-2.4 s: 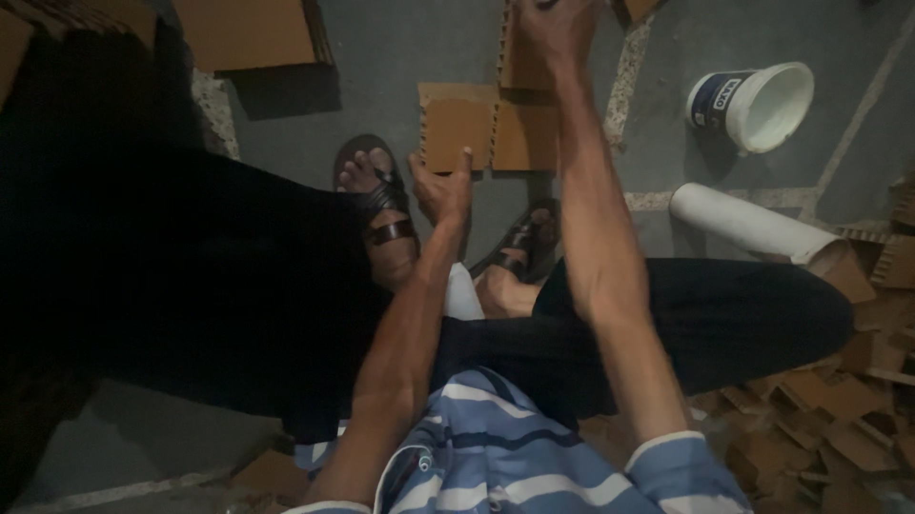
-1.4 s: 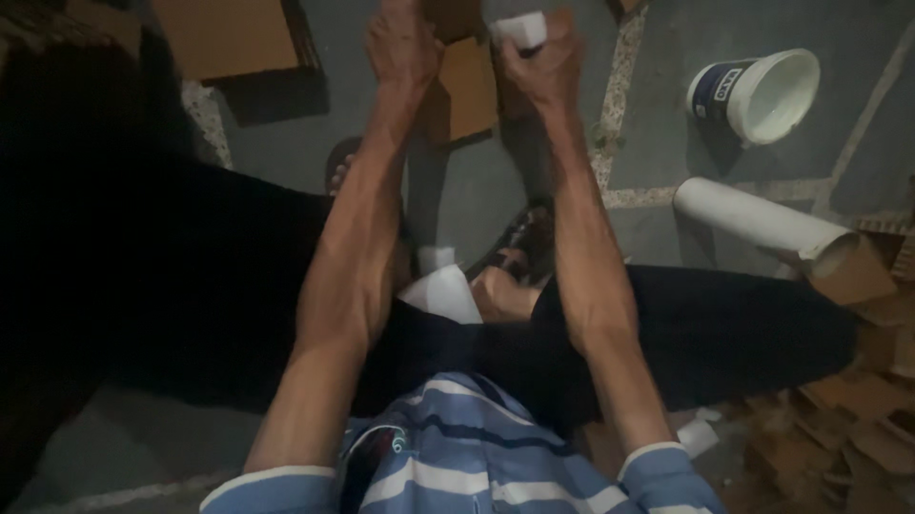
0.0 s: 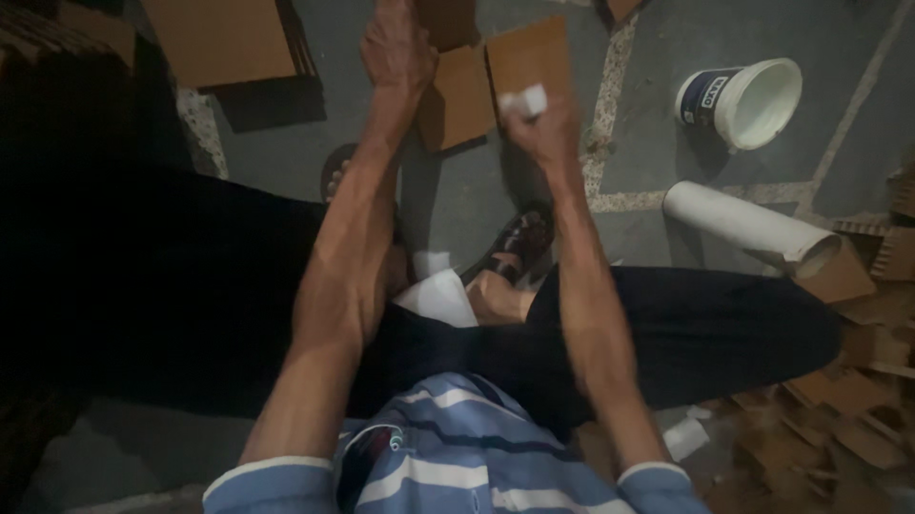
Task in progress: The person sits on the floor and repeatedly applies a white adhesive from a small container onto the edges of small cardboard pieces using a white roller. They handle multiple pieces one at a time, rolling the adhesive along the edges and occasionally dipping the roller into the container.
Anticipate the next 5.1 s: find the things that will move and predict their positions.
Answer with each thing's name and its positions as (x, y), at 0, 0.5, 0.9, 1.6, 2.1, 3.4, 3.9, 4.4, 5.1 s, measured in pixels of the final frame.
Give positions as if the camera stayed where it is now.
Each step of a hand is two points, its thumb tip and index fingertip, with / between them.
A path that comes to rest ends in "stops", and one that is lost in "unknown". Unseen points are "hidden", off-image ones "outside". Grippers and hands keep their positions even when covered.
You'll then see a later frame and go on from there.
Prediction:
white foam glue applicator: (523, 103) (581, 135) (572, 134) (791, 110) (795, 140) (560, 135) (550, 26) (531, 100) (551, 45)
L-shaped honeycomb cardboard piece: (476, 71) hidden hidden hidden hidden hidden hidden hidden outside
L-shaped honeycomb cardboard piece: hidden hidden hidden outside (446, 89) (461, 68) (480, 69) (471, 59) (483, 52)
right hand: (513, 107)/(524, 96) (567, 133)/(576, 137) (558, 131)/(567, 141) (785, 108)/(792, 114) (817, 139)/(808, 149) (553, 135)/(560, 134) (543, 37)/(557, 47) (531, 104)/(540, 97) (548, 40)/(555, 37)

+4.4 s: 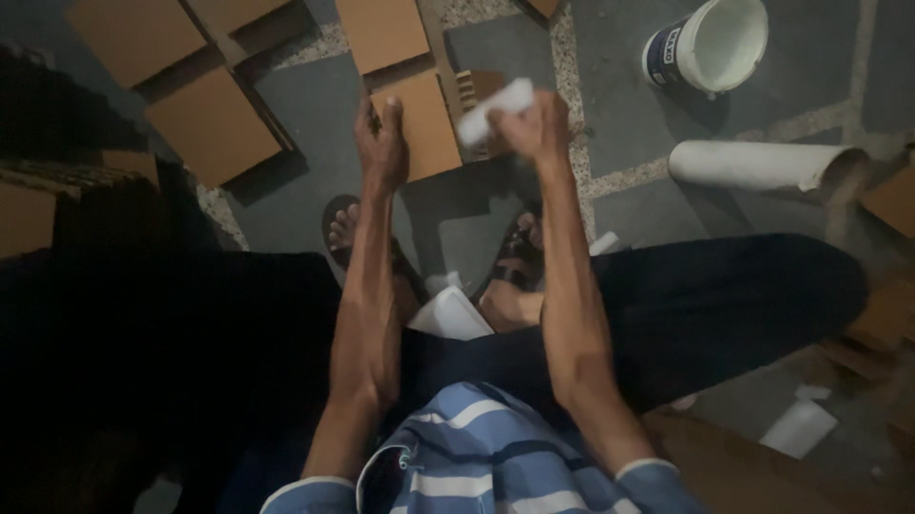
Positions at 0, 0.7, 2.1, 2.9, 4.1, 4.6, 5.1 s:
white foam glue applicator: (495, 111) (495, 56) outside (683, 39) (718, 33) outside (599, 17)
L-shaped honeycomb cardboard piece: (422, 97) (435, 86) (493, 11) (466, 24) (462, 53) (474, 55) (471, 51)
left hand: (395, 97)/(382, 77) (411, 94)/(402, 75) (449, 28)/outside (440, 42)/outside (424, 24)/outside (442, 26)/outside (439, 25)/outside
right hand: (494, 115)/(503, 105) (488, 54)/(498, 47) outside (684, 44)/(683, 51) (726, 29)/(713, 27) outside (593, 18)/(596, 22)

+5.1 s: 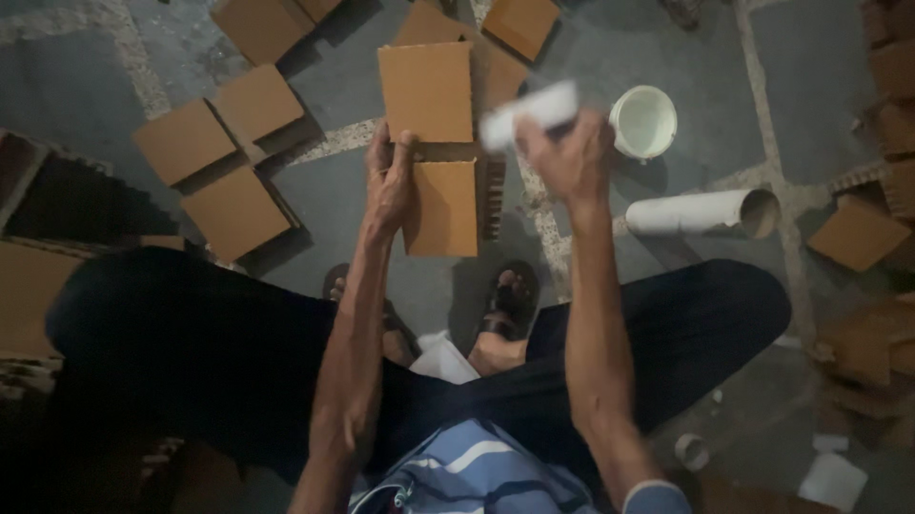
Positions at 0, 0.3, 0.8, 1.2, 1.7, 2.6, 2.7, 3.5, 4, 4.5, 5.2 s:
white foam glue applicator: (529, 116) (526, 88) (537, 61) (551, 75) (518, 247) (677, 102) (704, 98) (526, 133) (512, 68) (536, 133) (517, 191)
L-shaped honeycomb cardboard piece: (439, 151) (434, 151) (438, 150) (440, 156) (427, 135) (395, 153) (399, 150) (454, 94) (455, 119) (469, 105) (463, 106)
left hand: (410, 136)/(413, 113) (405, 133)/(410, 112) (408, 130)/(413, 107) (411, 131)/(418, 109) (385, 122)/(392, 109) (329, 147)/(348, 126) (336, 148)/(349, 129) (427, 145)/(431, 136) (453, 164)/(455, 137) (447, 152)/(455, 144) (434, 149)/(443, 147)
right hand: (523, 117)/(529, 119) (518, 101)/(528, 102) (529, 75)/(529, 80) (537, 91)/(539, 87) (519, 247)/(524, 238) (673, 106)/(680, 110) (698, 97)/(702, 106) (520, 138)/(535, 115) (509, 69)/(526, 47) (521, 143)/(533, 128) (515, 183)/(526, 164)

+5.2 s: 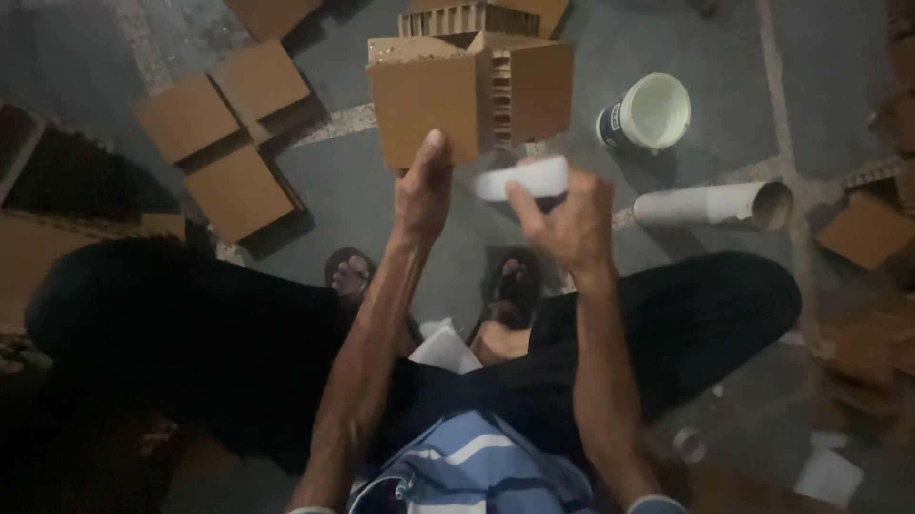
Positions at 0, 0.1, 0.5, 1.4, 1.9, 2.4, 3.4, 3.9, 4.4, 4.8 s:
white foam glue applicator: (522, 180) (553, 159) (527, 172) (589, 187) (586, 144) (594, 123) (575, 194) (591, 84) (555, 190) (573, 105)
L-shaped honeycomb cardboard piece: (469, 89) (470, 85) (475, 96) (465, 138) (471, 134) (489, 134) (488, 118) (478, 119) (474, 114) (465, 111)
left hand: (437, 133)/(446, 131) (435, 132)/(444, 126) (440, 146)/(446, 119) (411, 135)/(437, 116) (417, 149)/(451, 124) (480, 162)/(482, 139) (458, 148)/(465, 122) (463, 157)/(468, 138) (447, 145)/(460, 118) (450, 145)/(461, 119)
right hand: (520, 171)/(532, 152) (537, 161)/(550, 140) (514, 172)/(525, 152) (580, 188)/(594, 172) (574, 145)/(589, 136) (579, 129)/(598, 110) (552, 194)/(563, 181) (571, 84)/(596, 69) (540, 187)/(557, 174) (551, 118)/(601, 85)

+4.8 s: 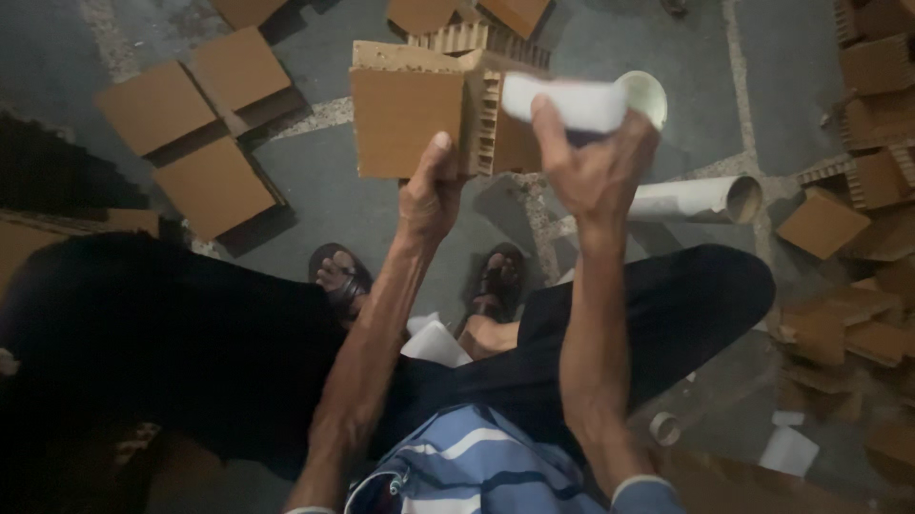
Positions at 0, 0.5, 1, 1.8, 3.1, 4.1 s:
white foam glue applicator: (565, 103) (604, 101) (552, 202) (550, 156) (467, 190) (641, 95)
L-shaped honeycomb cardboard piece: (455, 106) (457, 103) (466, 101) (407, 185) (384, 148) (390, 150)
left hand: (440, 141)/(450, 114) (437, 138)/(449, 111) (435, 128)/(444, 110) (379, 194)/(324, 202) (408, 204)/(389, 222) (394, 195)/(390, 191)
right hand: (543, 116)/(592, 84) (573, 110)/(594, 89) (543, 202)/(565, 184) (538, 154)/(549, 160) (473, 183)/(465, 191) (641, 95)/(654, 92)

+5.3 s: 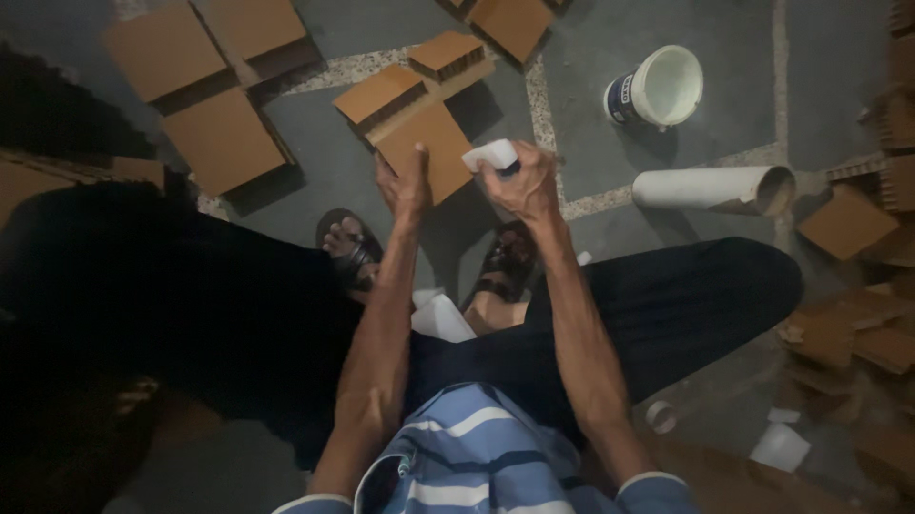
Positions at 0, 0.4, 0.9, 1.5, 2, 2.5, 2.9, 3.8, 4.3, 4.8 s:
white foam glue applicator: (490, 156) (471, 93) (481, 139) (515, 161) (508, 87) (490, 91) (438, 116) (434, 120) (455, 114) (490, 96)
L-shaped honeycomb cardboard piece: (419, 121) (426, 122) (423, 124) (430, 126) (445, 129) (443, 129) (442, 102) (441, 106) (440, 111) (438, 126)
left hand: (421, 146)/(396, 135) (431, 147)/(404, 137) (429, 148)/(403, 137) (426, 147)/(400, 136) (447, 159)/(428, 143) (452, 160)/(444, 146) stops
right hand: (482, 160)/(492, 151) (462, 99)/(471, 93) (476, 144)/(485, 135) (509, 163)/(518, 157) (500, 79)/(512, 80) (471, 81)/(497, 85) (422, 112)/(448, 101) (426, 109)/(451, 105) (437, 110)/(459, 108) (478, 82)/(498, 87)

